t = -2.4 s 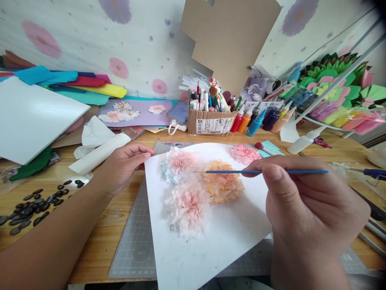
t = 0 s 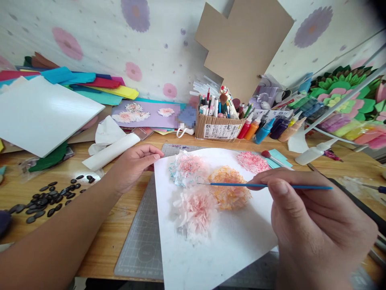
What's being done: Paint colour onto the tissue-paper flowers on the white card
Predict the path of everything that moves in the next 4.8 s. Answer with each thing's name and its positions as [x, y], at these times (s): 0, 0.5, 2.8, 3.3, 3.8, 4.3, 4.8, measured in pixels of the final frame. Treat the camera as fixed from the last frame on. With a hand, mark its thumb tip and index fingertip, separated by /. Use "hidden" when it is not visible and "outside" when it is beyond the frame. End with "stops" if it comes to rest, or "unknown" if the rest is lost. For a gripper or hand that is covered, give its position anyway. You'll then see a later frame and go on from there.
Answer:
thin blue paintbrush: [270, 183] [272, 181] [268, 179] [267, 180] [267, 180] outside outside
white card with tissue-paper flowers: [218, 209] [218, 209] [217, 208] [218, 209] [217, 209] [216, 206] [211, 195]

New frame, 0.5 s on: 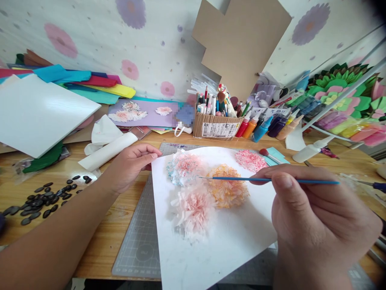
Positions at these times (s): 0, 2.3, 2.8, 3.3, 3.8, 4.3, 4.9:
thin blue paintbrush: [269, 180] [265, 178] [264, 178] [264, 178] outside outside hidden
white card with tissue-paper flowers: [216, 208] [215, 207] [216, 208] [215, 208] [214, 204] [209, 194] [210, 199]
right hand: [273, 174]/[270, 177] [269, 173]/[260, 176] unknown

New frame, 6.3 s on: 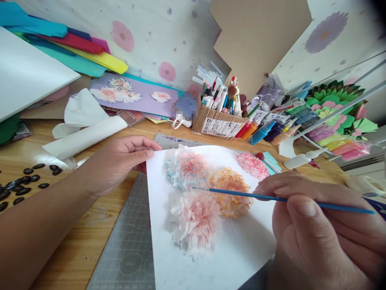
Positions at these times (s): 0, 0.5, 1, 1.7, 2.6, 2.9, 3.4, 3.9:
thin blue paintbrush: [282, 200] [288, 197] [282, 200] [277, 203] [275, 196] [279, 195] [279, 197] [268, 226]
right hand: [291, 197]/[286, 194] [297, 196]/[292, 194] [288, 193]/[291, 185] [282, 204]/[282, 200] [284, 193]/[280, 193] [285, 192]/[284, 192] [288, 196]/[287, 193] [274, 223]/[265, 220]

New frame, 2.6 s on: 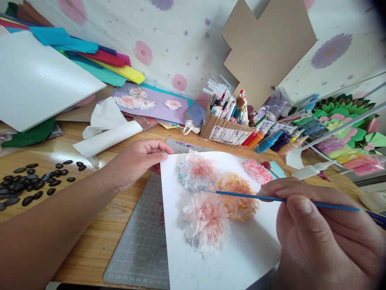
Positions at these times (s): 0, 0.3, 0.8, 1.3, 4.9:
thin blue paintbrush: [282, 200] [286, 199] [285, 201] [275, 222] outside
white card with tissue-paper flowers: [228, 217] [228, 218] [229, 218] [231, 217] outside
right hand: [290, 198]/[286, 197] [291, 197]/[289, 197] [294, 200]/[292, 197] [280, 220]/[272, 217] unknown

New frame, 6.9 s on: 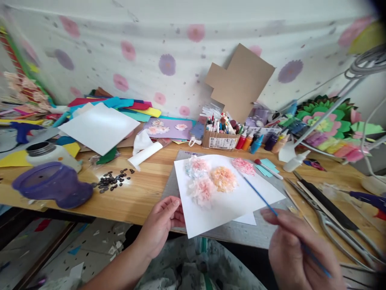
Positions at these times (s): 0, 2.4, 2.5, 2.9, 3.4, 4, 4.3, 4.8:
thin blue paintbrush: [277, 216] hidden [280, 181] [254, 173] [246, 174] [247, 170] [255, 170] [264, 174]
white card with tissue-paper flowers: [221, 191] [225, 192] [222, 190] [215, 187] [214, 187] [213, 183] [213, 182] [216, 183]
left hand: [183, 198]/[182, 206] [183, 188]/[176, 191] [183, 189]/[176, 195] [180, 190]/[176, 200] [178, 194]/[175, 204] [184, 192]/[181, 190] [186, 185]/[186, 184] [186, 190]/[187, 183]

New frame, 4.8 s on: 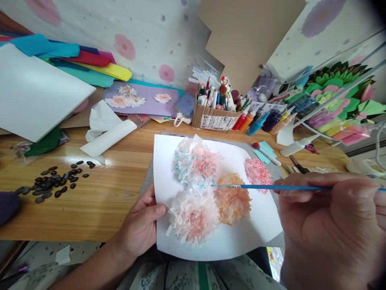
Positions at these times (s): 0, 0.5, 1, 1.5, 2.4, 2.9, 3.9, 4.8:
thin blue paintbrush: [299, 188] [290, 196] [292, 197] [295, 196] [295, 194] [287, 197] [299, 197] [301, 201]
right hand: [335, 172]/[321, 190] [313, 182]/[296, 198] [318, 180]/[291, 191] [326, 184]/[302, 189] [319, 178]/[294, 186] [321, 189]/[295, 196] [343, 192]/[311, 200] [322, 192]/[297, 194]

